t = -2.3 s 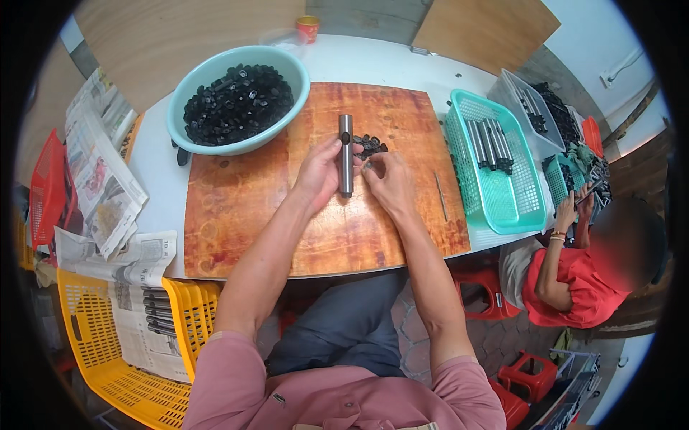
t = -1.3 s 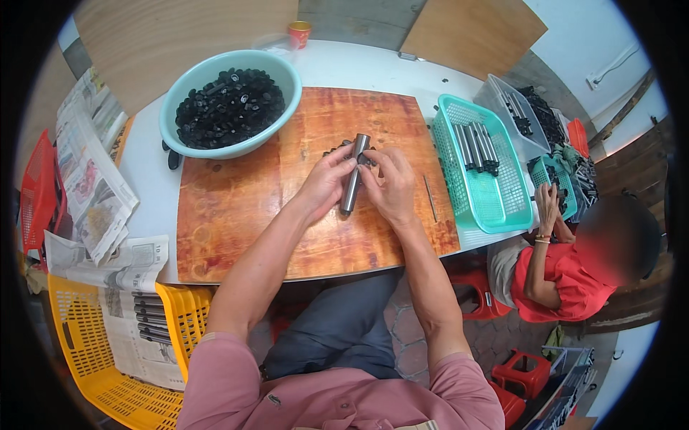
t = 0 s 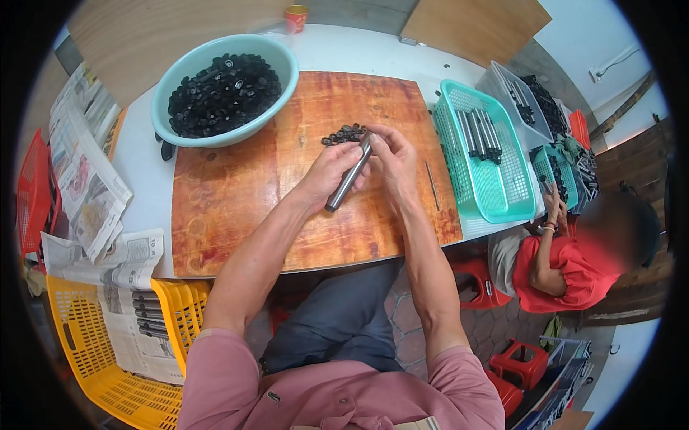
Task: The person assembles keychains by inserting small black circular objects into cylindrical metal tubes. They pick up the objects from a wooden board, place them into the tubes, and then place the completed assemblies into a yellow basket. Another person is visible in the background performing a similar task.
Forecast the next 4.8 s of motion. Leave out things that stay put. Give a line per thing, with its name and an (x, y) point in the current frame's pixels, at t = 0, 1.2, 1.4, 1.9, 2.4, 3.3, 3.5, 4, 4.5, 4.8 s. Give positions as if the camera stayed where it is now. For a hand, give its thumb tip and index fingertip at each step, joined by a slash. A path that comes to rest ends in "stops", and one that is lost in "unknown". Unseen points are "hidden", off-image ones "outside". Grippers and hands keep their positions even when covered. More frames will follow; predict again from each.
metal tube with black tip: (350, 174) (371, 172) (367, 181) (353, 194) (356, 199) (350, 204) (353, 204) (350, 205) (331, 194) (310, 201)
left hand: (360, 147)/(370, 153) (377, 177)/(382, 167) (367, 188)/(373, 171) (350, 203)/(358, 186) (352, 205)/(359, 190) (351, 211)/(349, 197) (352, 211)/(352, 196) (352, 212)/(350, 198) (336, 175)/(337, 178) (315, 174)/(324, 185)
right hand: (372, 137)/(369, 127) (396, 162)/(392, 146) (392, 175)/(387, 158) (371, 194)/(369, 177) (374, 194)/(372, 181) (355, 159)/(359, 161) (356, 159)/(360, 161) (358, 161)/(363, 162) (385, 145)/(374, 153) (376, 150)/(369, 161)

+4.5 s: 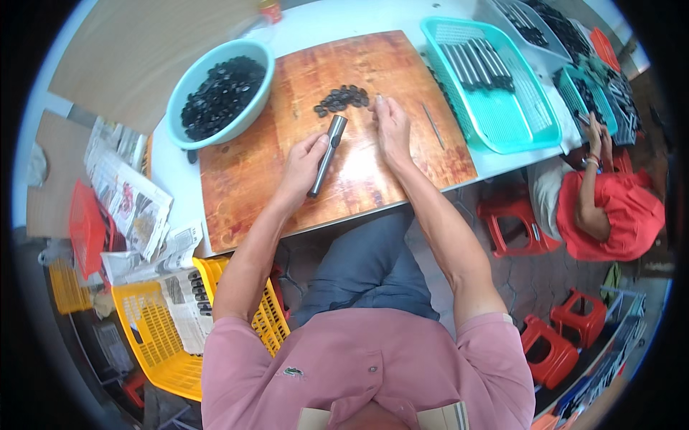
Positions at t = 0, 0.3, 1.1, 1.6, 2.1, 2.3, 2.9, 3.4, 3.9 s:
metal tube with black tip: (327, 156) (307, 167) (143, 284) (219, 320) stops
left hand: (329, 138)/(336, 140) (308, 143)/(323, 150) (135, 273)/(137, 269) (212, 315)/(217, 318) (225, 313)/(230, 317) (228, 312)/(234, 318) stops
right hand: (375, 99)/(370, 110) (368, 106)/(367, 117) (373, 105)/(377, 119) stops

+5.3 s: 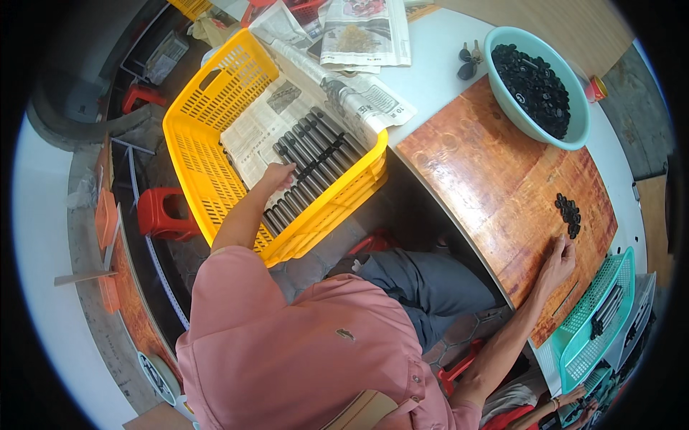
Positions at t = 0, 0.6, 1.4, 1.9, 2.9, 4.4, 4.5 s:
metal tube with black tip: hidden hidden hidden hidden (610, 270) (558, 217) (558, 221)
thin metal pick tool: (565, 298) (565, 298) (565, 298) (565, 298) hidden (571, 283) (576, 279)
left hand: (296, 164)/(291, 176) (293, 164)/(290, 177) (277, 72)/(271, 49) (506, 165)/(509, 162) (577, 243)/(577, 245) (564, 218)/(568, 214) (564, 221)/(568, 218)
right hand: (564, 235)/(556, 245) (564, 235)/(556, 245) (555, 234)/(551, 236) (610, 302)/(610, 301) (593, 297)/(593, 279) (566, 289)/(570, 281) (574, 281)/(577, 272)

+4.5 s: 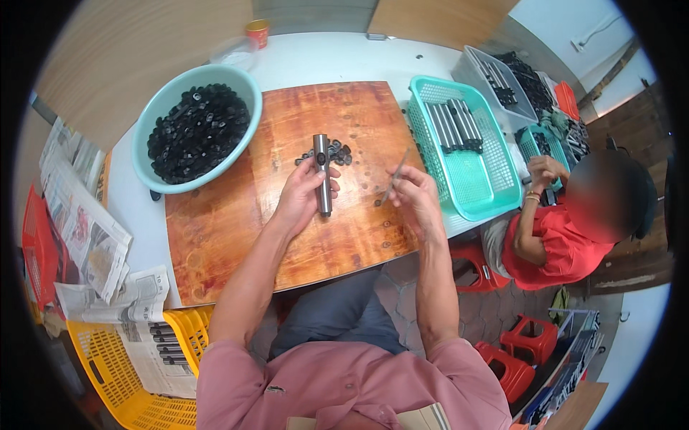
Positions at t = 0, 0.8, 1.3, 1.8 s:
thin metal pick tool: (394, 176) (364, 171) (358, 179) (362, 174)
left hand: (323, 171)/(328, 159) (326, 169)/(341, 165) stops
right hand: (394, 181)/(388, 172) (359, 172)/(356, 166) (355, 176)/(355, 169) (360, 173)/(354, 169)

